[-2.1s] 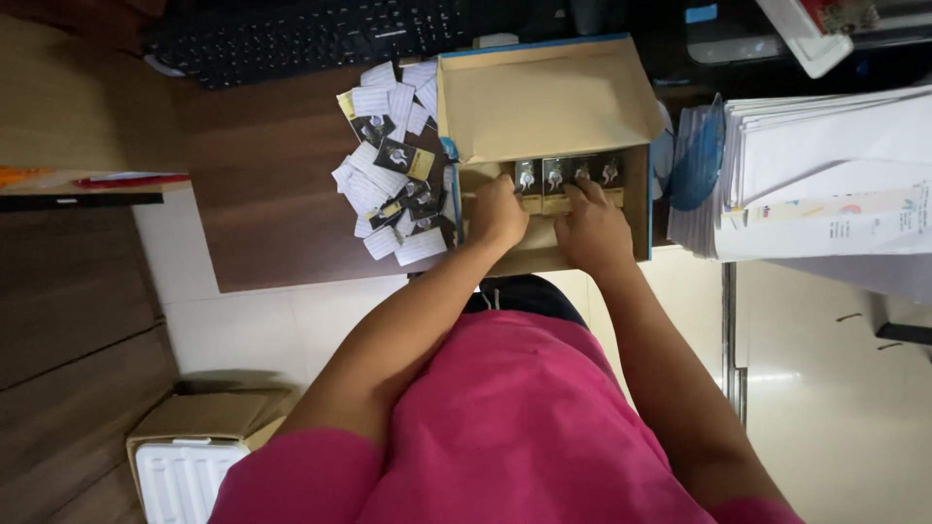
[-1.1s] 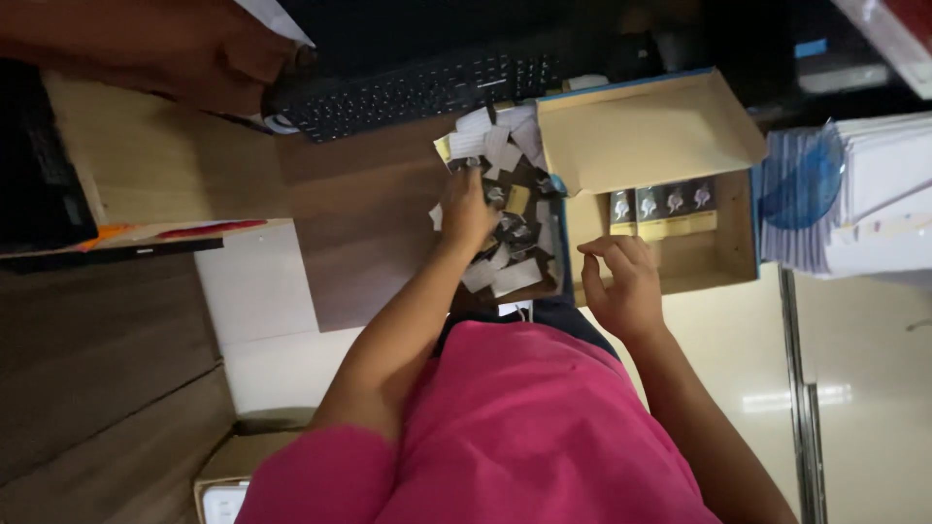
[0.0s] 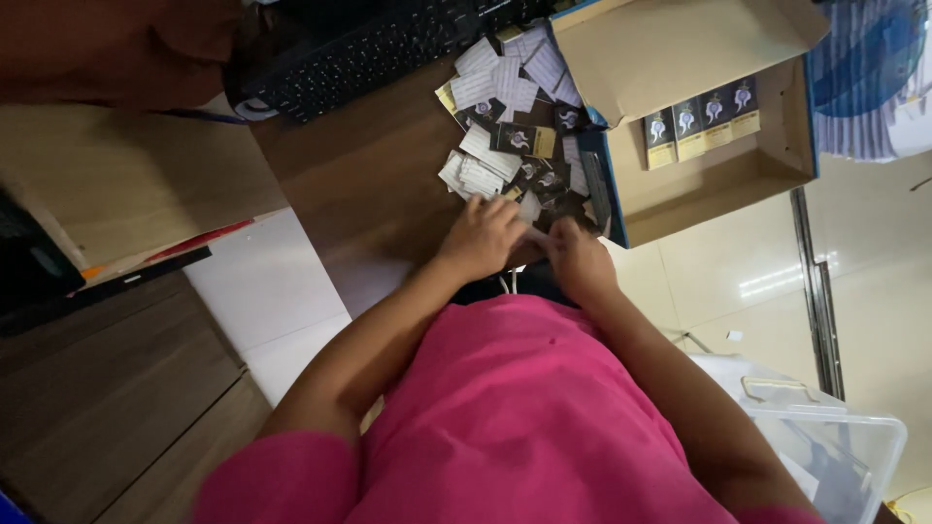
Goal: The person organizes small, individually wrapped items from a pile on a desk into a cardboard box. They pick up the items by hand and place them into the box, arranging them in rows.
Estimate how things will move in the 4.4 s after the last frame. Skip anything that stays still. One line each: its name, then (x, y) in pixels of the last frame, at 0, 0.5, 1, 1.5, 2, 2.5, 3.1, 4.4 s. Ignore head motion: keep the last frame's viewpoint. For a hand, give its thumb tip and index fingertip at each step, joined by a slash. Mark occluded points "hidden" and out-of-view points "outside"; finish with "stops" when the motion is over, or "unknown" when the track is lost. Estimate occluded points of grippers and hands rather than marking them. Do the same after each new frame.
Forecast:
black and yellow wrapped packet: (533, 233) (556, 221) (691, 210) (658, 119) (665, 119) (659, 117) (664, 114) (665, 126)
left hand: (517, 237)/(518, 230) (539, 207)/(539, 215) (656, 223)/(654, 232) (649, 138)/(636, 149) (654, 149)/(640, 121) (652, 156)/(659, 118) (666, 158)/(674, 111) (510, 93)/(486, 66)
right hand: (546, 244)/(559, 231) (578, 241)/(580, 235) (698, 196)/(697, 191) (702, 152)/(704, 133) (686, 155)/(694, 107) (696, 158)/(691, 117) (704, 157)/(696, 116) (529, 228)/(536, 182)

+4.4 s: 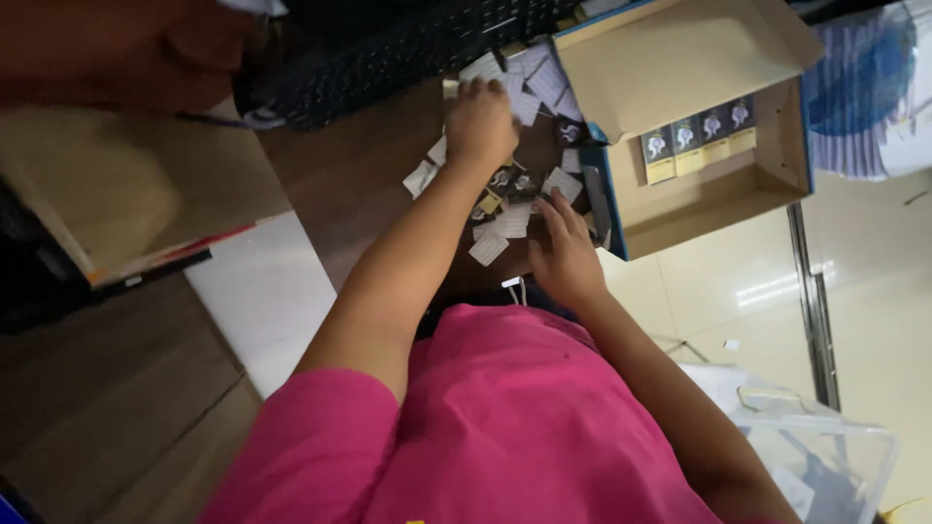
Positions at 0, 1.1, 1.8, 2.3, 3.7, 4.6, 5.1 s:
black and yellow wrapped packet: hidden (604, 177) (624, 193) hidden hidden (613, 160) (613, 160)
left hand: (516, 116)/(494, 91) (592, 175)/(594, 189) (633, 205)/(611, 208) (601, 186)/(592, 162) (607, 204)/(602, 172) (464, 203)/(452, 166) (450, 187)/(440, 158)
right hand: (533, 246)/(541, 201) (634, 171)/(625, 154) (661, 177)/(643, 170) (641, 193)/(631, 158) (632, 192)/(616, 167) (542, 100)/(553, 56) (517, 139)/(526, 96)

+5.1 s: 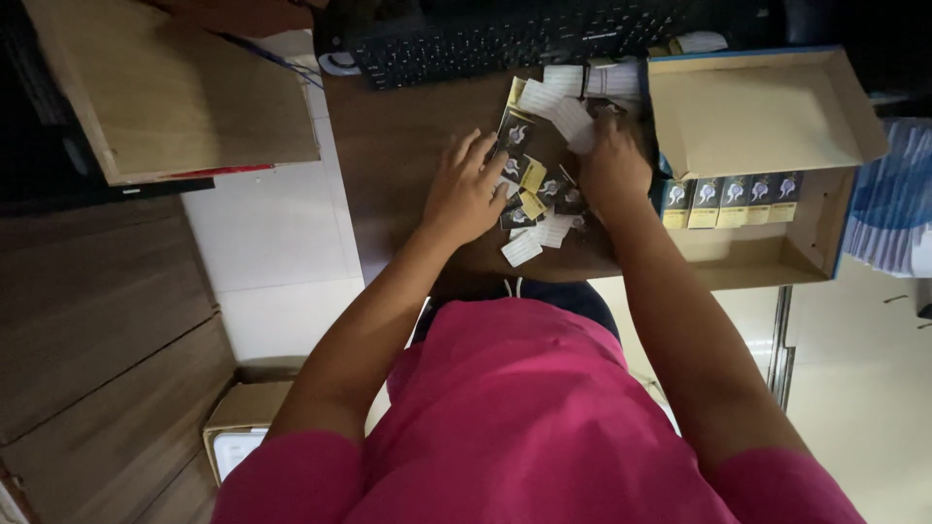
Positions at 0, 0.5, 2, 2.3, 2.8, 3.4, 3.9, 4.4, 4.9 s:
black and yellow wrapped packet: (575, 125) (560, 192) (655, 242) (640, 235) (655, 231) (643, 194) (646, 190) (646, 188) (661, 186)
left hand: (506, 188)/(504, 157) (543, 170)/(559, 183) (641, 245)/(647, 230) (644, 240)/(641, 234) (650, 250)/(647, 244) (647, 220)/(645, 194) (648, 220)/(646, 192) (650, 222)/(645, 201) (579, 157)/(563, 137)
right hand: (580, 158)/(602, 118) (591, 221)/(578, 206) (680, 226)/(674, 232) (633, 249)/(659, 250) (653, 227)/(654, 238) (684, 238)/(696, 198) (676, 239)/(683, 198) (698, 244)/(699, 199) (678, 217)/(681, 191)

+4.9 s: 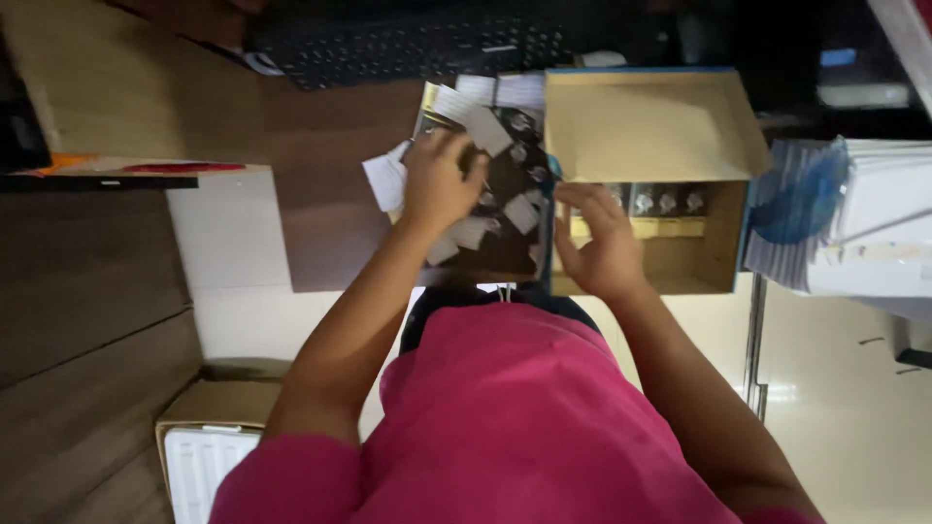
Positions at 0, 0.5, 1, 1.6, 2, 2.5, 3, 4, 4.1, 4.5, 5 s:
black and yellow wrapped packet: (486, 130) (475, 102) (443, 137) (473, 191) (523, 219) (599, 226) (593, 197) stops
left hand: (485, 159)/(472, 140) (425, 162)/(409, 123) (436, 152)/(436, 142) (459, 155)/(467, 171) (492, 142)/(488, 142) (602, 204)/(591, 189) (587, 233)/(587, 212) (587, 222)/(591, 195) (591, 222)/(595, 194) (596, 219)/(599, 198) (598, 225)/(604, 202)
right hand: (560, 218)/(559, 192) (479, 117)/(501, 91) (468, 159)/(482, 150) (461, 217)/(485, 213) (530, 236)/(520, 230) (608, 242)/(618, 223) (609, 218)/(619, 214) (616, 242)/(631, 205) (621, 241)/(636, 206) (634, 234)/(655, 203) (637, 237)/(656, 201)

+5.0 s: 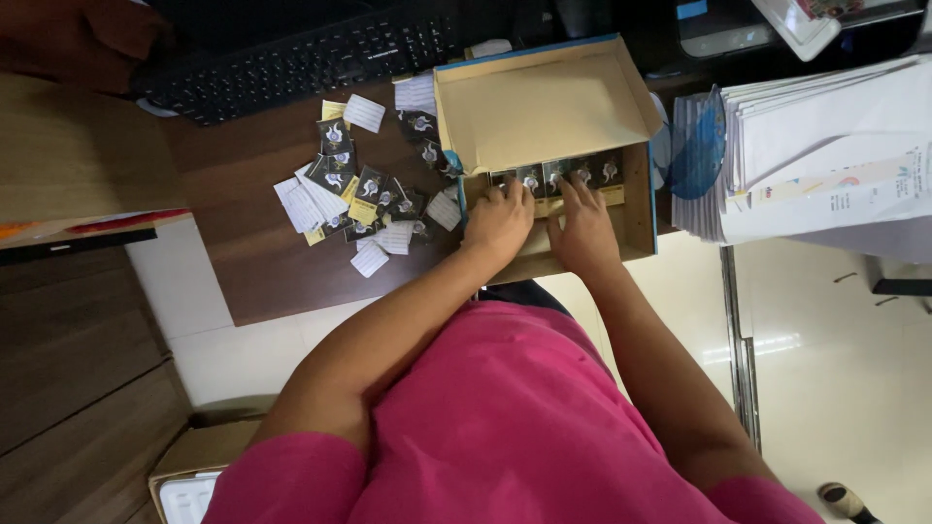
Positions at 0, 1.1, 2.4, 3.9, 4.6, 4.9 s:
black and yellow wrapped packet: (504, 183) (483, 196) (483, 196) hidden hidden hidden
black and yellow wrapped packet: hidden hidden (512, 199) (468, 189) (434, 197) (434, 197)
black and yellow wrapped packet: (366, 196) (366, 196) (366, 196) (366, 196) (342, 190) (374, 185)
left hand: (516, 212)/(516, 188) (359, 222)/(370, 199) (384, 207)/(384, 203) (466, 248)/(461, 229) (324, 209)/(298, 186) (351, 184)/(341, 199)
right hand: (554, 216)/(564, 178) (390, 251)/(395, 223) (540, 176)/(533, 169) (476, 225)/(464, 196) (443, 236)/(435, 232) (436, 240)/(429, 237)

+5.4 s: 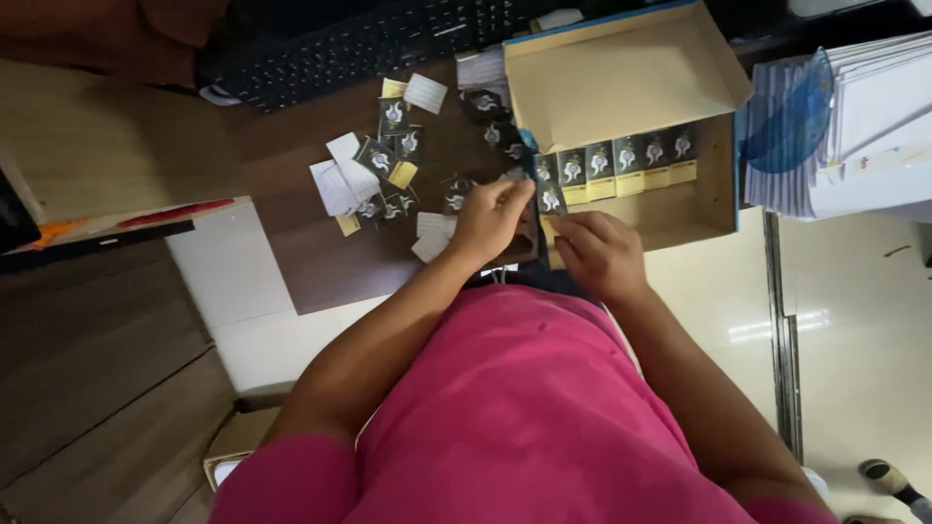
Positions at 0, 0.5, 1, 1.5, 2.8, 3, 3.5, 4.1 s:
black and yellow wrapped packet: (549, 210) (546, 190) (546, 156) (539, 178) stops
black and yellow wrapped packet: (431, 246) (431, 246) (431, 246) (431, 246) (431, 246) (431, 246) (433, 250) (510, 191)
left hand: (530, 185)/(526, 204) (540, 199)/(530, 198) (542, 199)/(529, 197) (418, 169)/(409, 154) (338, 191)/(329, 185) (353, 239)/(343, 214) (346, 214)/(343, 212) (490, 223)/(482, 205)
right hand: (559, 236)/(555, 223) (552, 200)/(544, 184) (546, 203)/(538, 182) (572, 188)/(563, 191) (461, 241)/(449, 230) (425, 258)/(414, 248) (408, 243)/(403, 230) (521, 176)/(514, 189)

